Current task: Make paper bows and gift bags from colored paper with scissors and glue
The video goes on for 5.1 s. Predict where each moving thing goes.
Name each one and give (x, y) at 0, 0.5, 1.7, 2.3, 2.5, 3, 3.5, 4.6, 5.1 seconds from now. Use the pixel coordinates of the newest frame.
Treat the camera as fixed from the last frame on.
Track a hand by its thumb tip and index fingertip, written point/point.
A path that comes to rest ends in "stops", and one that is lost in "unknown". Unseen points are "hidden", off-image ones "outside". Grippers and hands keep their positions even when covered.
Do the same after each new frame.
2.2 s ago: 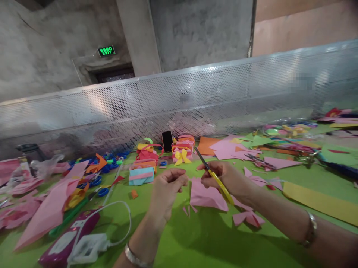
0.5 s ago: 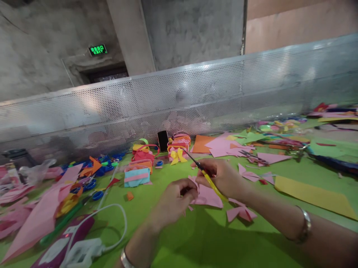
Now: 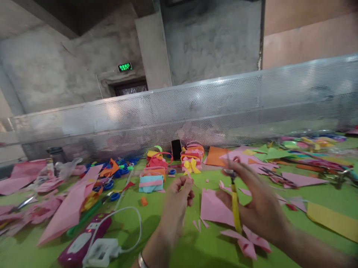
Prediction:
yellow-handled scissors: (235, 199) (257, 167) (208, 203) (207, 204) (207, 204) (207, 206) stops
narrow pink paper strip: (188, 175) (188, 174) (188, 178) (187, 179) (187, 179) (187, 180) (187, 180) (191, 182) (192, 184)
left hand: (195, 179)/(192, 185) (197, 179)/(193, 185) (198, 182)/(193, 185) (197, 180)/(191, 186) (197, 181)/(190, 186) (196, 180)/(190, 186) (195, 181)/(191, 187) (202, 183)/(197, 189) (202, 184)/(197, 190)
right hand: (222, 187)/(222, 168) (241, 159)/(231, 150) (205, 202)/(199, 183) (206, 203)/(200, 184) (205, 203)/(199, 185) (207, 204)/(200, 187) (207, 204)/(202, 189) (214, 201)/(204, 188) (215, 201)/(205, 193)

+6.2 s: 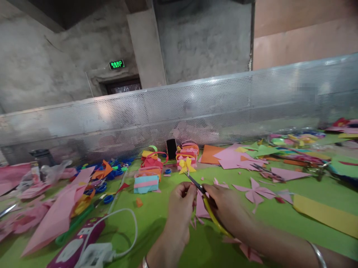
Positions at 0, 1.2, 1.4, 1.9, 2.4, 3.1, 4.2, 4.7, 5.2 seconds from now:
yellow-handled scissors: (207, 203) (210, 205) (210, 204) (211, 197) (238, 170) (214, 159) (284, 197) stops
narrow pink paper strip: (191, 184) (185, 182) (185, 183) (185, 184) (188, 186) (228, 212) (206, 193) (204, 231) (271, 175)
left hand: (199, 185)/(197, 191) (189, 193)/(190, 195) (188, 193)/(190, 196) (187, 193)/(189, 196) (190, 188)/(190, 190) (236, 220)/(236, 226) (208, 194)/(208, 200) (193, 183)/(234, 203) (191, 185)/(191, 181)
right hand: (210, 199)/(205, 200) (209, 203)/(202, 202) (210, 200)/(202, 200) (213, 193)/(210, 200) (233, 165)/(228, 160) (204, 146)/(204, 157) (205, 193)/(204, 200) (199, 208)/(203, 218) (271, 175)/(279, 180)

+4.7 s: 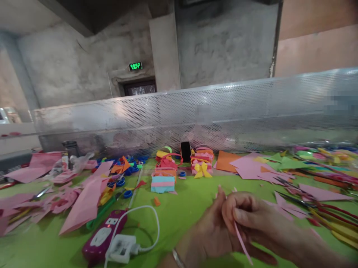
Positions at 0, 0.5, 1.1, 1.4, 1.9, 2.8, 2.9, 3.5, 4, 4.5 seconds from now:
narrow pink paper strip: (241, 240) (311, 192) (300, 229) (265, 219) (240, 198) (240, 198) (240, 198) (239, 198) (238, 197) (235, 201)
pink paper bow: (290, 260) (290, 260) (302, 234) (266, 227) (232, 196) (236, 200) (236, 200) (235, 199) (233, 201) (232, 200)
left hand: (222, 189)/(268, 216) (214, 190)/(214, 186) (221, 197)/(220, 194) (235, 196)/(233, 200) (234, 204)/(231, 204) (234, 206)/(235, 207) (234, 207)/(235, 207) (241, 208)/(236, 209) (240, 208)/(236, 210) (238, 209)/(237, 210)
right hand: (236, 216)/(236, 225) (312, 192)/(320, 199) (309, 232)/(310, 236) (268, 222)/(272, 233) (241, 200)/(245, 208) (248, 208)/(236, 175) (246, 205)/(237, 172) (245, 206)/(233, 175) (242, 208)/(230, 180) (241, 209)/(229, 185)

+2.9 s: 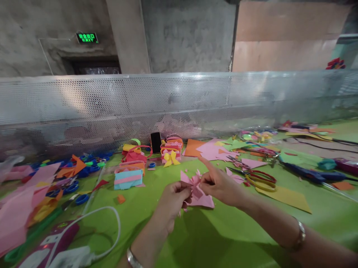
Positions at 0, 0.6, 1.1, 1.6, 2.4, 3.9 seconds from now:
narrow pink paper strip: (197, 181) (197, 181) (196, 180) (193, 184) (197, 181) (186, 184)
pink paper bow: (192, 184) (192, 183) (190, 185) (190, 185) (192, 184) (183, 180)
dark blue hot glue gun: (309, 174) (309, 174) (309, 174) (309, 174) (309, 174) (244, 185)
left hand: (193, 190)/(194, 190) (197, 189)/(194, 191) (197, 190)/(194, 192) (195, 191)/(194, 192) (197, 190)/(194, 188) (187, 185)/(185, 184)
right hand: (201, 186)/(196, 159) (201, 187)/(193, 161) (199, 189)/(191, 166) (198, 190)/(190, 170) (202, 189)/(193, 171) (241, 197)/(233, 197)

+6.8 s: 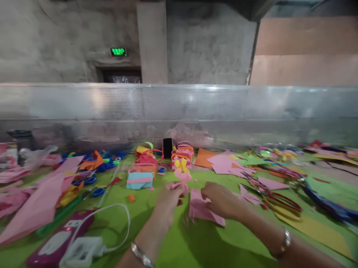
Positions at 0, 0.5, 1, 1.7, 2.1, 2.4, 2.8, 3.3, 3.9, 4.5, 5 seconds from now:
pink paper bow: (182, 179) (187, 182) (193, 186) (189, 183) (191, 183) (185, 178) (189, 182) (190, 182) (191, 183) stops
left hand: (187, 188)/(187, 187) (190, 189)/(191, 188) (193, 192)/(195, 190) (188, 189)/(190, 185) (189, 187)/(192, 184) (184, 184)/(186, 181) (187, 186)/(189, 183) (193, 189)/(192, 184) (196, 191)/(195, 186) (195, 187)/(195, 186) (197, 189)/(194, 190)
right hand: (209, 200)/(206, 204) (209, 187)/(210, 190) (199, 194)/(200, 197) (194, 190)/(192, 193) (195, 190)/(193, 193) (194, 191)/(192, 191) (196, 189)/(195, 172) (195, 186)/(198, 169) (196, 186)/(199, 168) (196, 186)/(199, 169) (197, 188)/(195, 173)

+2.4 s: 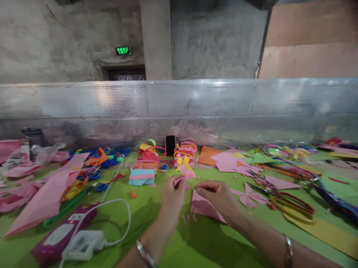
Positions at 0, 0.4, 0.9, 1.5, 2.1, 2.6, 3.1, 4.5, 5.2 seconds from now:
pink paper bow: (186, 176) (190, 180) (191, 180) (192, 182) (193, 182) (193, 183) (196, 184) stops
left hand: (185, 182)/(187, 179) (188, 184)/(190, 182) (194, 188)/(193, 183) (197, 190)/(196, 184) (196, 186)/(196, 185) (198, 188)/(194, 189) (200, 190)/(194, 189) (200, 189)/(195, 188) (202, 190)/(198, 189)
right hand: (195, 190)/(192, 190) (196, 187)/(197, 170) (196, 185)/(199, 168) (197, 185)/(201, 167) (197, 185)/(201, 167) (198, 187)/(197, 172) (200, 189)/(196, 174) (200, 191)/(198, 192) (201, 191)/(199, 192)

